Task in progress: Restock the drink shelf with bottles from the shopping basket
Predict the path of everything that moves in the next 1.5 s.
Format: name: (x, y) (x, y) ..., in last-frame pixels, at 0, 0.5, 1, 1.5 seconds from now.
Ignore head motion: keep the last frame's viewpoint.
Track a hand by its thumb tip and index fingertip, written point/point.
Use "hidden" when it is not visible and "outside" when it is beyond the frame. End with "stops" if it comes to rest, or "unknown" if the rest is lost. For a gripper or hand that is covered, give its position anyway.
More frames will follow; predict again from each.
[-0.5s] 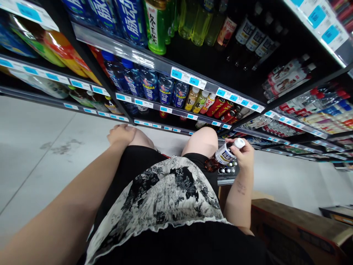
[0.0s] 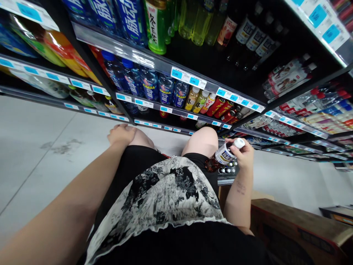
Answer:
dark tea bottle with white cap: (223, 155) (223, 155) (212, 146) (248, 81)
right hand: (229, 146)/(231, 142) (229, 144)/(231, 141) (212, 128)/(211, 129) (274, 72)/(274, 72)

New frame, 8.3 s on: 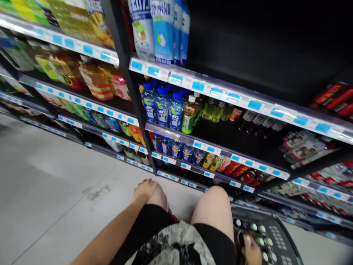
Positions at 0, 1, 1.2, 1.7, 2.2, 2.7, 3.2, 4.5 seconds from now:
dark tea bottle with white cap: hidden (245, 257) (242, 249) (244, 247) (247, 248) (246, 255) (244, 252) (249, 262)

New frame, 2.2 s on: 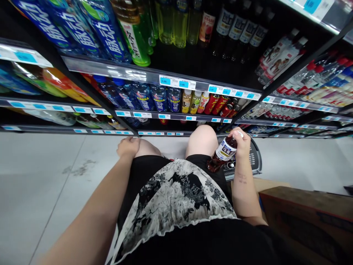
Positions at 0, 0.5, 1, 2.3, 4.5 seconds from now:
dark tea bottle with white cap: (224, 151) (224, 154) (223, 155) (226, 160) hidden
left hand: (138, 138)/(132, 137) (138, 138)/(133, 136) (135, 139)/(130, 138) (132, 140)/(126, 140) (151, 132)/(144, 131)
right hand: (233, 131)/(229, 137) (229, 155)/(227, 142) (227, 157)/(220, 145) (230, 153)/(217, 155) unknown

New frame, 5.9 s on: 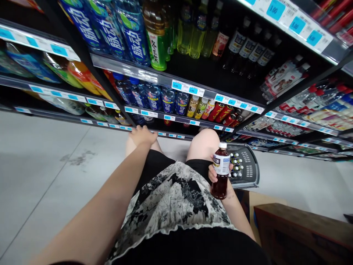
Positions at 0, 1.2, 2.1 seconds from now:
dark tea bottle with white cap: (221, 170) (220, 170) (195, 162)
left hand: (155, 132)/(147, 130) (140, 135)/(135, 134) (142, 134)/(139, 132)
right hand: (232, 165)/(210, 158) (230, 163)/(208, 157) (188, 165)/(195, 151)

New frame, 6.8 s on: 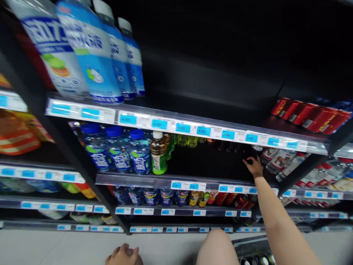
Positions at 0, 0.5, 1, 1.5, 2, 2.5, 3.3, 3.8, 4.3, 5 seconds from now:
dark tea bottle with white cap: (254, 155) (264, 153) stops
right hand: (244, 160)/(246, 160) (246, 172)/(251, 165) outside outside unknown

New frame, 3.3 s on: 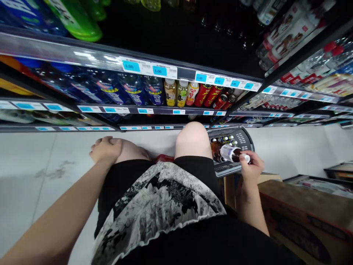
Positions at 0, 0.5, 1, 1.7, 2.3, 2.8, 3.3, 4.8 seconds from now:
dark tea bottle with white cap: (229, 153) (220, 175) (215, 178) (202, 173) (197, 169) (199, 169) (199, 170) (215, 154)
right hand: (239, 156)/(239, 155) (241, 167)/(238, 167) (227, 166)/(228, 163) (191, 170)/(203, 157) (188, 168)/(197, 154) (190, 168)/(199, 154) (189, 169)/(198, 154) (201, 156)/(217, 146)

